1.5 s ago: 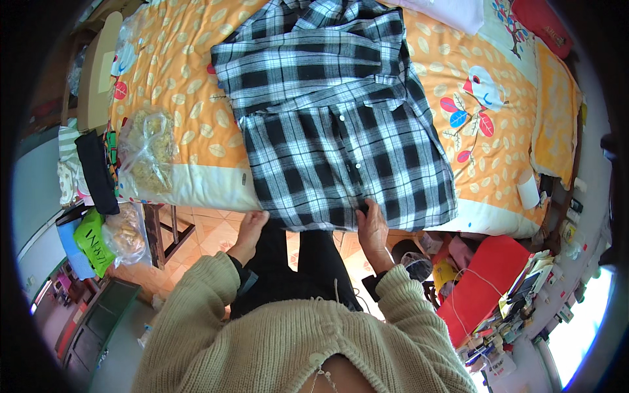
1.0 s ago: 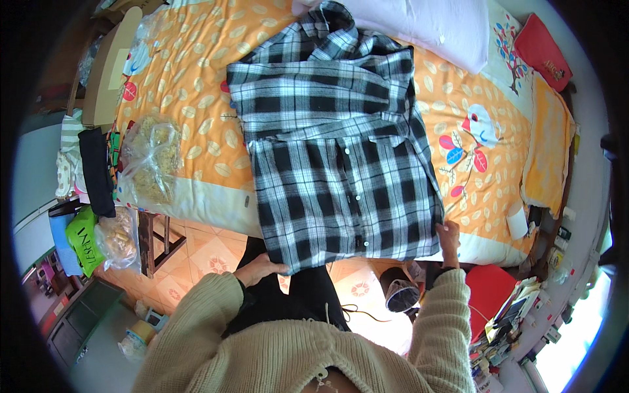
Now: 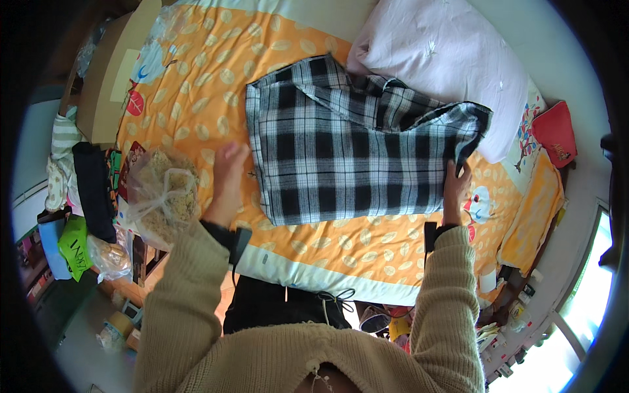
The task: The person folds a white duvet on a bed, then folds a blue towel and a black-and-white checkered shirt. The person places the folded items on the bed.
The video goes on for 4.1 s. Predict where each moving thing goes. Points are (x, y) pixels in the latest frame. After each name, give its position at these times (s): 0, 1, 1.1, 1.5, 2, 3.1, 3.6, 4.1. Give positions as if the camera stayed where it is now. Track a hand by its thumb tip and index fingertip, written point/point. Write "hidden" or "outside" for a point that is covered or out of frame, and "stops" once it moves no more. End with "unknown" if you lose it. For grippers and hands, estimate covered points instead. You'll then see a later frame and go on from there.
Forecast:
black-and-white checkered shirt: (354, 157) (308, 285) (313, 300) (313, 278) (307, 254) (311, 277) (303, 325) (337, 172)
left hand: (244, 146)/(244, 143) (231, 274)/(243, 269) (224, 278)/(243, 272) (222, 283)/(229, 274) (227, 255)/(225, 243) (232, 254)/(238, 242) (206, 287)/(214, 271) (274, 210)/(271, 197)
right hand: (452, 161)/(463, 162) (385, 289)/(372, 287) (406, 297)/(393, 292) (375, 311)/(368, 303) (356, 291)/(353, 284) (393, 291)/(380, 285) (411, 314)/(400, 308) (358, 237)/(365, 229)

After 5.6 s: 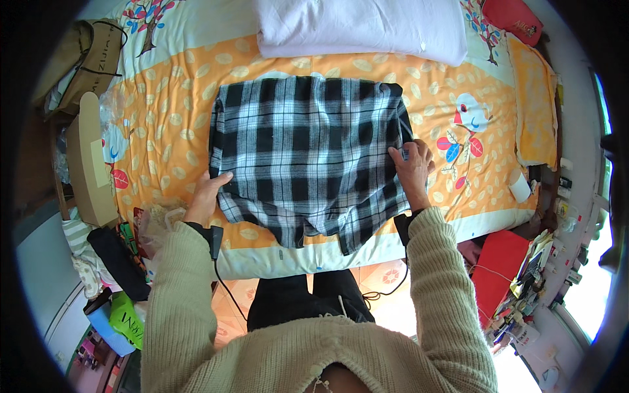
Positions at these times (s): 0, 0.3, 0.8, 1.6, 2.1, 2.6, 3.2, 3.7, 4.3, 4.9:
black-and-white checkered shirt: (311, 155) (313, 153) (312, 153) (298, 154) (247, 175) (272, 159) (278, 154) (274, 164) (167, 286) (108, 320)
left hand: (234, 175)/(232, 163) (230, 162)/(222, 158) (227, 99)/(221, 102) (305, 237)/(306, 218) (241, 234)/(236, 229) (228, 141)/(208, 137) (238, 107)/(222, 99) (258, 191)/(255, 170) (151, 320)/(145, 296) (101, 333)/(96, 325)
right hand: (398, 151)/(409, 149) (408, 129)/(421, 127) (409, 83)/(409, 91) (359, 165)/(358, 141) (265, 213)/(262, 188) (308, 150)/(318, 140) (325, 146)/(320, 140) (319, 192)/(313, 171) (189, 227)/(186, 221) (103, 285)/(109, 278)

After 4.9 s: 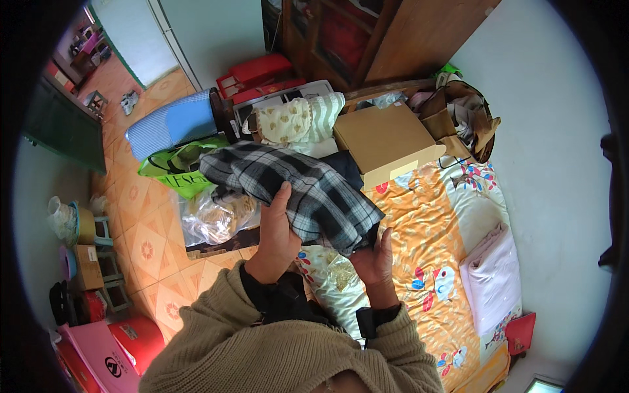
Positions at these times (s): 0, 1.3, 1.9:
black-and-white checkered shirt: (300, 195) (309, 184) (308, 175)
left hand: (288, 182)/(294, 172) (270, 176)/(266, 165) (317, 185)/(319, 163)
right hand: (389, 226)/(363, 212) (336, 195)/(345, 190) (365, 196)/(358, 189)

